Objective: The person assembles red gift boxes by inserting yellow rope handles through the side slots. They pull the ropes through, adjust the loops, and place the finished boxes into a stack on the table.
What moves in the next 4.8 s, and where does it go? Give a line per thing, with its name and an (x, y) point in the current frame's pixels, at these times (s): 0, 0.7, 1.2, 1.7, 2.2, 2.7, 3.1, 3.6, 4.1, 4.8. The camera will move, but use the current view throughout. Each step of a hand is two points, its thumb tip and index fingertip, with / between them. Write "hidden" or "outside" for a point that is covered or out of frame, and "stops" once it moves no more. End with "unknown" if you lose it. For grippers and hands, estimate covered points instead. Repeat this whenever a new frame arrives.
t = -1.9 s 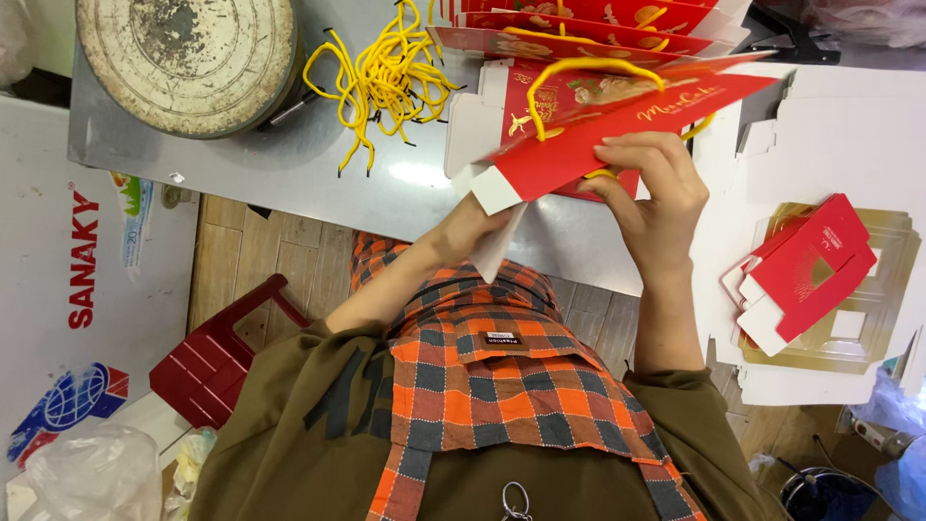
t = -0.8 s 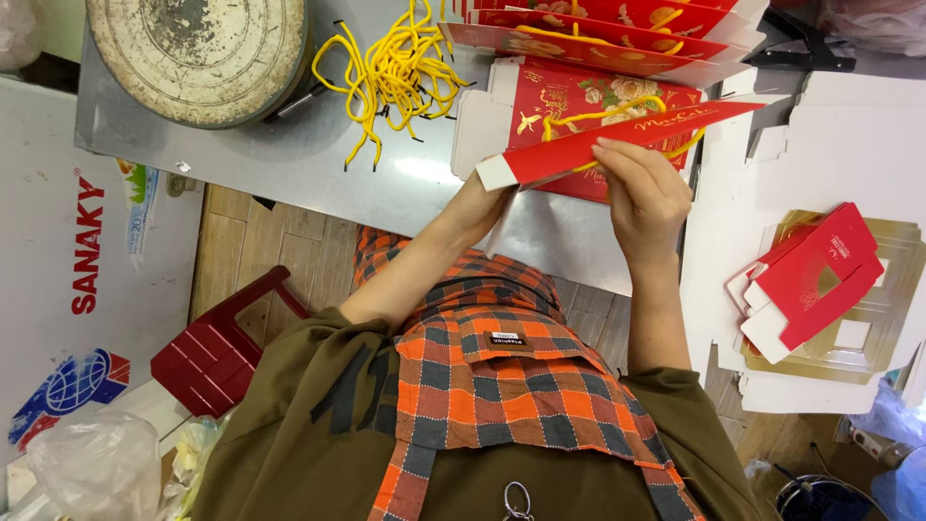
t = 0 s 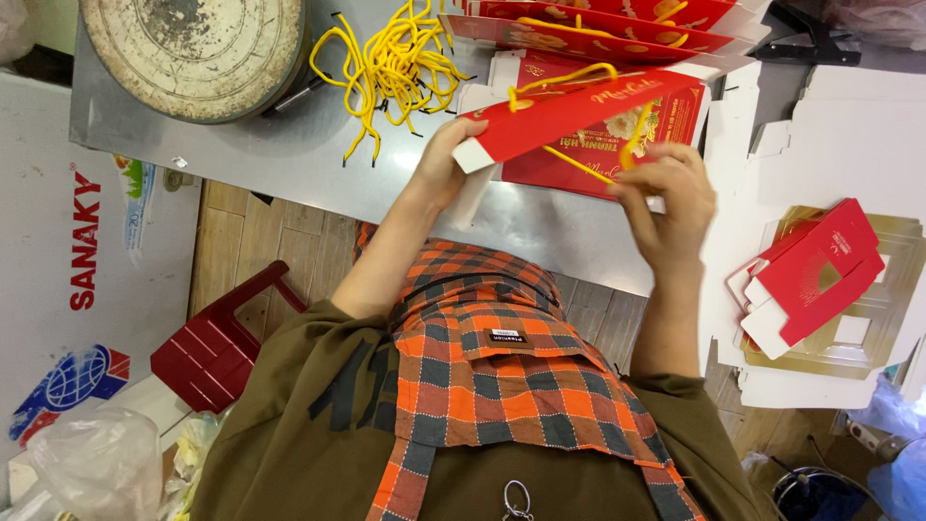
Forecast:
red gift box: (579, 119) (565, 194) (599, 30) (621, 25) (584, 41) stops
red gift box: (593, 156) (593, 156) (593, 156) (593, 156) (593, 156) (566, 151) (579, 146) (579, 146) (579, 146) (583, 153)
yellow rope handle: hidden hidden hidden hidden hidden (388, 69) (514, 203) (506, 210) (503, 212) (516, 215)
yellow rope handle: (608, 174) (545, 238) (583, 46) (598, 31) (592, 87) stops
left hand: (478, 121)/(494, 125) (489, 167)/(505, 170) (387, 93)/(409, 93) (424, 124)/(411, 103) (440, 126)/(431, 117) (402, 74)/(404, 79) (507, 217)/(514, 180) (515, 211)/(502, 191) (486, 186)/(494, 180) (523, 164)/(524, 143)
right hand: (613, 178)/(632, 181) (550, 261)/(542, 172) (628, 23)/(625, 18) (602, 69)/(610, 7) (525, 213)/(541, 159) (548, 220)/(538, 164) (523, 230)/(533, 170) (513, 222)/(515, 205) (508, 209)/(518, 203) (545, 177)/(547, 171)

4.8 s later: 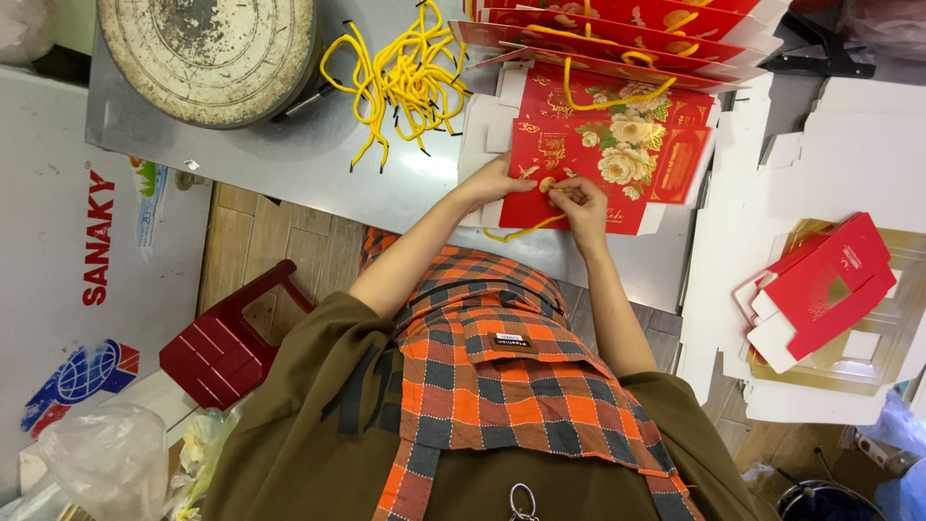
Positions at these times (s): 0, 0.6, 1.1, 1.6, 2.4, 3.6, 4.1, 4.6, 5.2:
red gift box: (593, 171) (569, 174) (577, 198) (568, 189) (551, 154) (552, 159) (537, 154) (538, 153) (565, 144)
yellow rope handle: (524, 230) (548, 220) (541, 220) (549, 237) (569, 187) (518, 168) (492, 158) (488, 162) (504, 144)
left hand: (532, 180)/(533, 159) (489, 185)/(523, 190) (522, 214)/(532, 201) (509, 210)/(526, 206) (518, 170)/(505, 121) (533, 195)/(527, 192) (547, 175)/(540, 172) (541, 168)/(541, 166) (567, 170)/(560, 161)
right hand: (554, 192)/(556, 187) (540, 208)/(546, 203) (531, 226)/(540, 221) (543, 215)/(554, 210) (634, 199)/(651, 199) (591, 190)/(602, 173) (569, 199)/(566, 190) (564, 204)/(563, 199) (604, 203)/(582, 191)

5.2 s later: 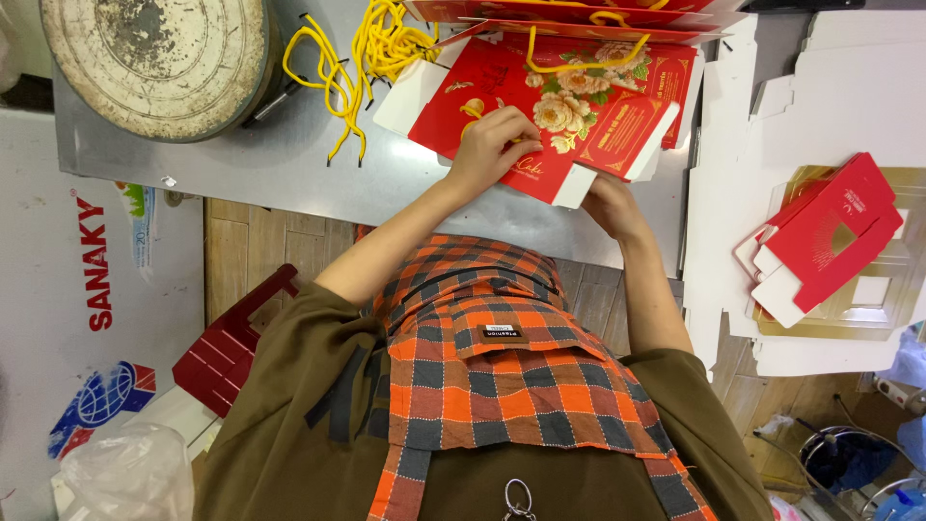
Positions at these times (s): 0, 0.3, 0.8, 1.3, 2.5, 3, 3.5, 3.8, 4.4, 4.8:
red gift box: (535, 119) (519, 109) (507, 111) (514, 131) (574, 152) (524, 191) (510, 187) (503, 189) (492, 190) (489, 188)
yellow rope handle: (470, 127) (463, 128) (454, 129) (460, 136) (577, 155) hidden hidden hidden hidden hidden
yellow rope handle: hidden hidden hidden hidden hidden hidden hidden (382, 41) (478, 86) (464, 94)
left hand: (539, 146)/(531, 138) (515, 142)/(516, 133) (512, 145)/(509, 136) (526, 151)/(517, 144) (523, 169)/(535, 157) (507, 172)/(501, 159) (412, 95)/(408, 66) (400, 53)/(390, 52) (528, 133)/(522, 114) (526, 131)/(534, 120)
right hand: (586, 176)/(563, 165) (553, 163)/(542, 149) (534, 151)/(543, 136) (552, 159)/(558, 144) (656, 170)/(655, 165) (607, 169)/(605, 147) (579, 156)/(575, 145) (573, 156)/(568, 150) (553, 149)/(549, 141) (557, 147)/(546, 141)

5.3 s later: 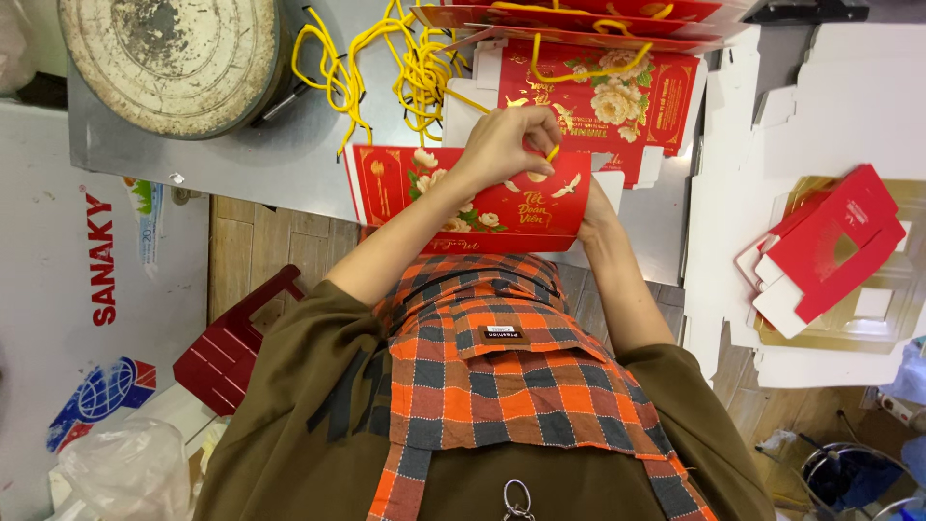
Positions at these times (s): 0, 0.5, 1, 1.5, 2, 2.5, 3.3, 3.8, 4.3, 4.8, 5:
red gift box: (477, 197) (480, 196) (478, 199) (474, 203) (480, 197) (475, 193) (532, 171) (560, 152) (541, 162) (553, 158) (558, 154)
yellow rope handle: (470, 101) (475, 99) (477, 104) (479, 110) (476, 110) (478, 111) (470, 84) (543, 104) (532, 143) stops
left hand: (548, 171)/(551, 142) (545, 168)/(550, 142) (548, 168)/(555, 146) (540, 168)/(554, 150) (539, 188)/(555, 159) (534, 164)/(535, 139) (341, 28)/(325, 20) (476, 108)/(481, 102) (450, 142)/(421, 117) (449, 143)/(469, 151) (479, 142)/(479, 141)
right hand: (560, 163)/(543, 155) (540, 170)/(534, 153) (556, 166)/(538, 162) (541, 171)/(522, 163) (544, 174)/(524, 170) (548, 176)/(546, 166) (611, 137)/(599, 138) (568, 130)/(626, 87) (536, 130)/(536, 124) stops

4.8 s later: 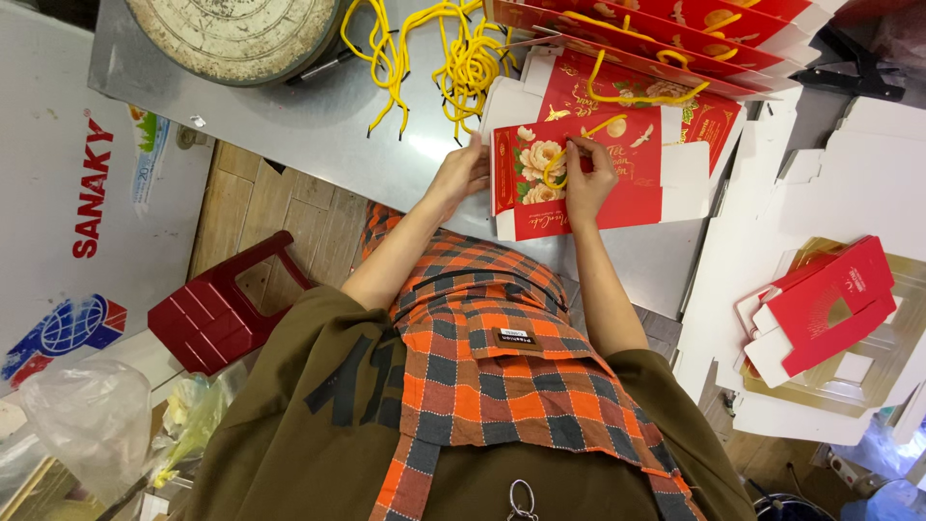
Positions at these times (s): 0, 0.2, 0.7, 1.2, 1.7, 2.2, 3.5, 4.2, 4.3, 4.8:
red gift box: (582, 174) (586, 170) (591, 176) (604, 158) (614, 148) (618, 151) (540, 222) (529, 202) (529, 196) (530, 187)
yellow rope handle: hidden hidden hidden hidden (590, 117) (596, 126) (553, 180) (568, 168) hidden hidden
yellow rope handle: (561, 159) (562, 161) (622, 116) (650, 124) (669, 138) (680, 149) (585, 218) (617, 192) (626, 191) (607, 192)
left hand: (481, 141)/(498, 151) (509, 145)/(507, 143) (501, 124)/(552, 140) (536, 149)/(570, 161) (535, 163)/(562, 172) (537, 164)/(562, 171) (548, 210)/(585, 206) (497, 190)/(563, 182) (460, 186)/(556, 175) (451, 137)/(529, 152)
right hand: (571, 145)/(575, 139) (571, 144)/(576, 138) (575, 119)/(581, 115) (590, 148)/(595, 142) (587, 166)/(606, 160) (578, 167)/(602, 177) (565, 214)/(579, 189) (635, 190)/(645, 183) (646, 200)/(656, 187) (605, 190)/(632, 159)

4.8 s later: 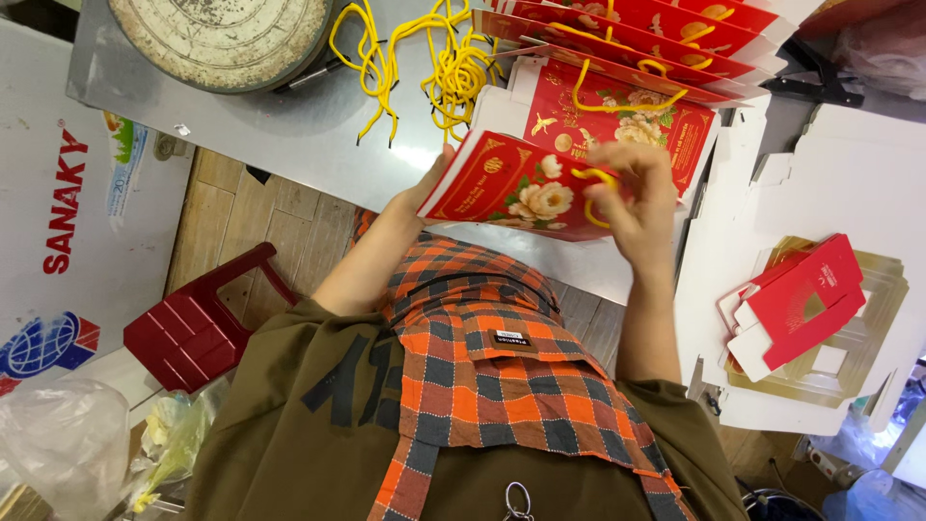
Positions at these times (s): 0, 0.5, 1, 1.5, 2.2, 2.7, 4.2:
red gift box: (521, 188) (637, 58) (611, 40) (603, 68) (620, 66) stops
red gift box: (611, 123) (611, 123) (611, 123) (611, 123) (611, 123) (615, 140) (604, 165)
yellow rope handle: (596, 191) (651, 83) (617, 37) (593, 104) (629, 109) stops
yellow rope handle: hidden hidden hidden hidden (524, 212) (559, 213) (549, 246)
left hand: (441, 142)/(517, 156) (431, 108)/(444, 114) (454, 154)/(450, 148) (435, 63)/(426, 64) (515, 182)/(525, 168) (527, 115)/(521, 113) (514, 178)/(530, 165)
right hand: (595, 188)/(619, 159) (684, 91)/(677, 84) (624, 57)/(643, 3) (611, 121)/(621, 81) (530, 188)/(526, 181) (595, 156)/(592, 156) (553, 186)/(560, 181)

